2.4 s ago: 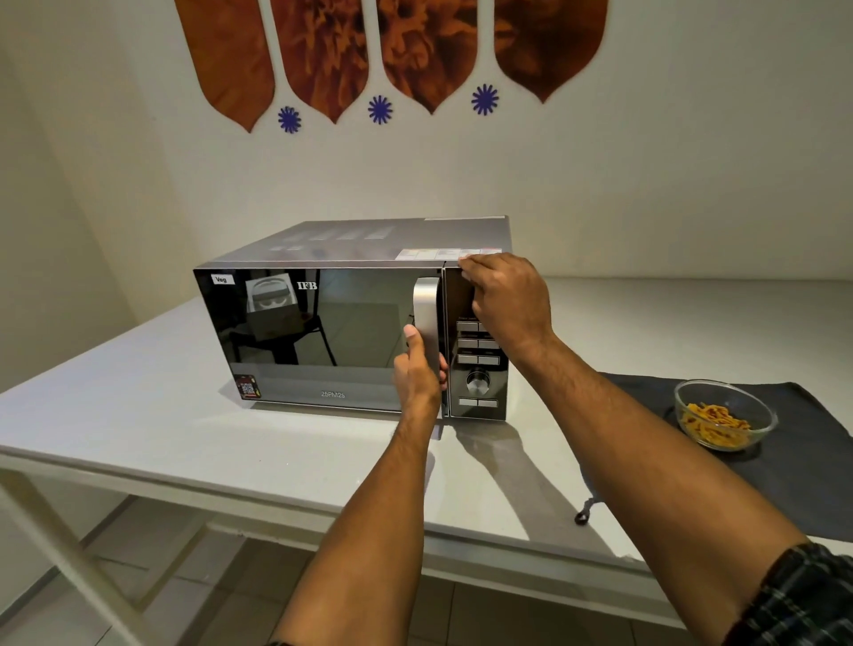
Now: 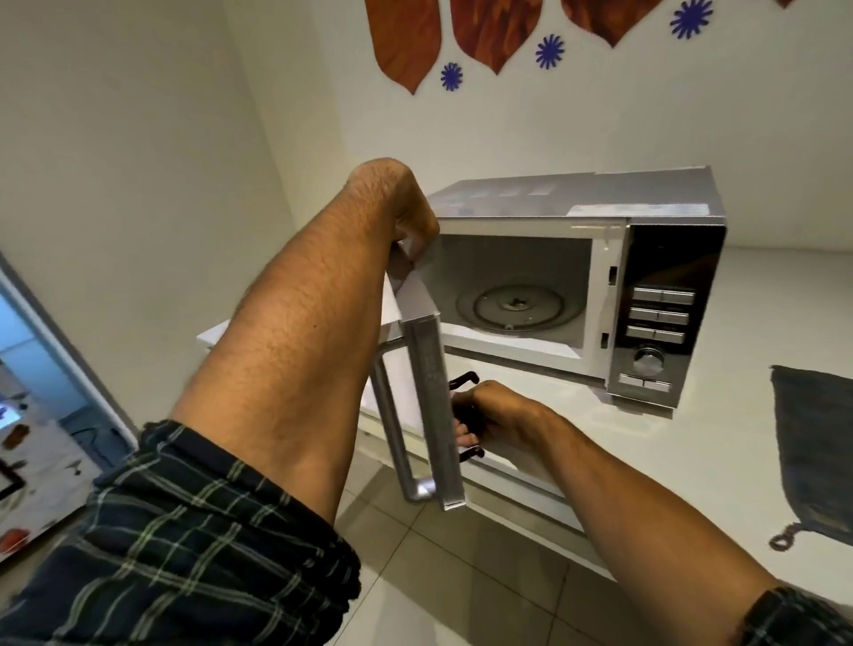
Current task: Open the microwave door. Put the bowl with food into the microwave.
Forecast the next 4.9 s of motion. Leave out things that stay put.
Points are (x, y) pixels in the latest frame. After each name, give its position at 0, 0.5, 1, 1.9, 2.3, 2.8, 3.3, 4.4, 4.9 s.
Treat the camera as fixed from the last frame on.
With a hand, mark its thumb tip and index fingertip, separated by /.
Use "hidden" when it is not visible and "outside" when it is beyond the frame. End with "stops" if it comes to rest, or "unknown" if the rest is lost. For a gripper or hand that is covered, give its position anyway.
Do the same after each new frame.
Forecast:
microwave door with silver handle: (404, 362) (352, 357) (312, 340) (302, 345) stops
glass bowl with yellow food: outside outside outside outside outside outside outside (730, 430) (572, 407)
right hand: (444, 404)/(440, 423) (377, 399)/(367, 423) (346, 390)/(341, 401) (499, 376)/(504, 368) (719, 398)/(728, 403) outside outside (797, 417)/(757, 406) (616, 390)/(589, 393)

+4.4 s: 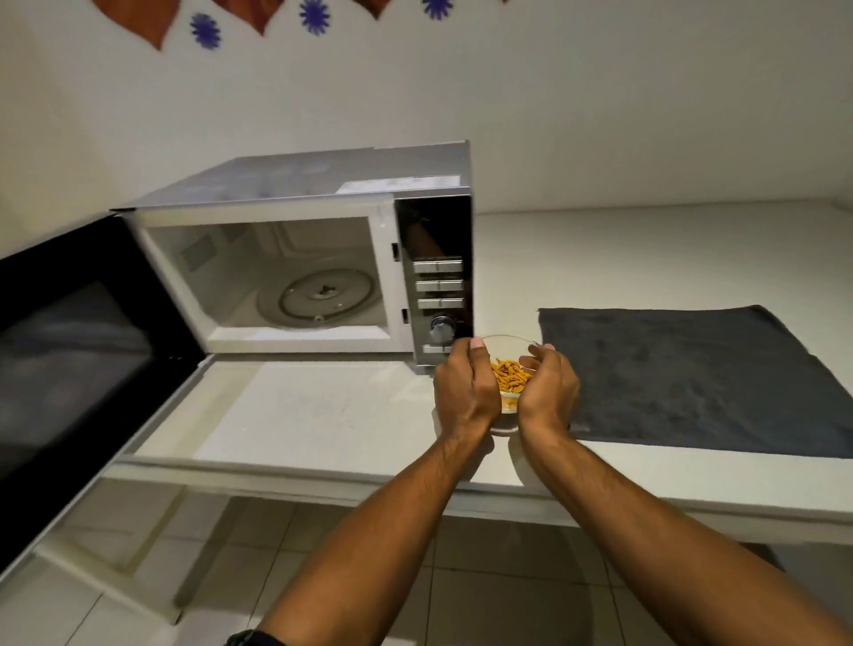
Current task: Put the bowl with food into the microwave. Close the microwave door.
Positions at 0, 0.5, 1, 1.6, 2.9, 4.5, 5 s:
microwave door with silver handle: (64, 380) (64, 380) (64, 380) (64, 380) (64, 380) (106, 376) (195, 346)
glass bowl with yellow food: (508, 374) (381, 390) (304, 322) (320, 279) (314, 277) (314, 277) hidden
left hand: (469, 341)/(483, 357) (338, 367)/(357, 369) (245, 290)/(281, 303) (283, 263)/(301, 279) (249, 243)/(242, 248) (104, 258)/(84, 265) (221, 229)/(225, 250)
right hand: (547, 352)/(522, 350) (416, 364)/(392, 373) (329, 292)/(321, 295) (337, 247)/(319, 261) (279, 323)/(281, 316) (247, 449)/(251, 461) (214, 230)/(238, 243)

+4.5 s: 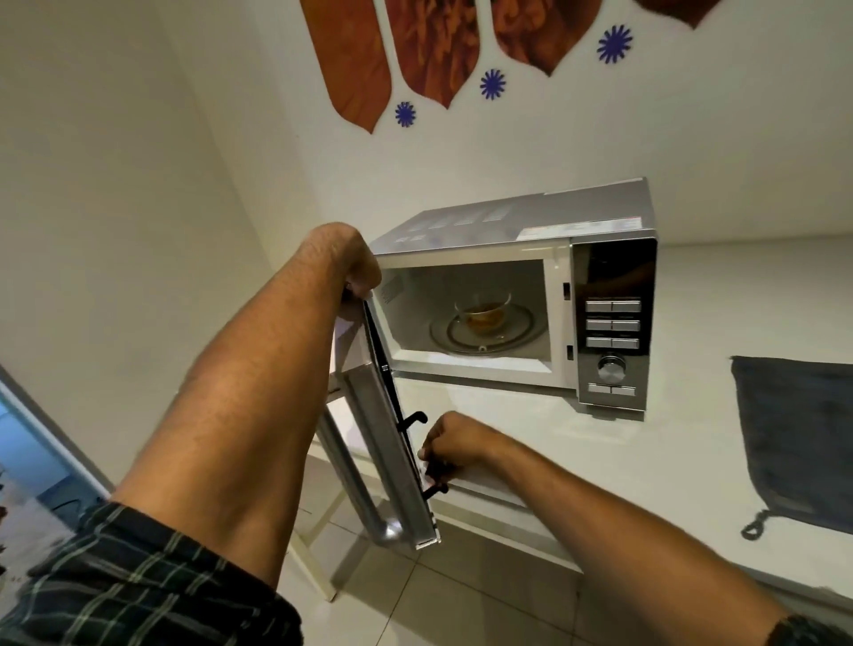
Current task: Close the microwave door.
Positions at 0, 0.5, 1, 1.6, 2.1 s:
microwave door with silver handle: (363, 380) (430, 361) (437, 331) (446, 325) (449, 322)
left hand: (355, 296)/(341, 300) (426, 273)/(426, 290) (490, 254)/(491, 257) (526, 270)/(564, 303) (528, 265)/(568, 298)
right hand: (428, 455)/(430, 465) (439, 278)/(449, 287) (518, 281)/(489, 267) (557, 251)/(589, 250) (563, 246)/(594, 247)

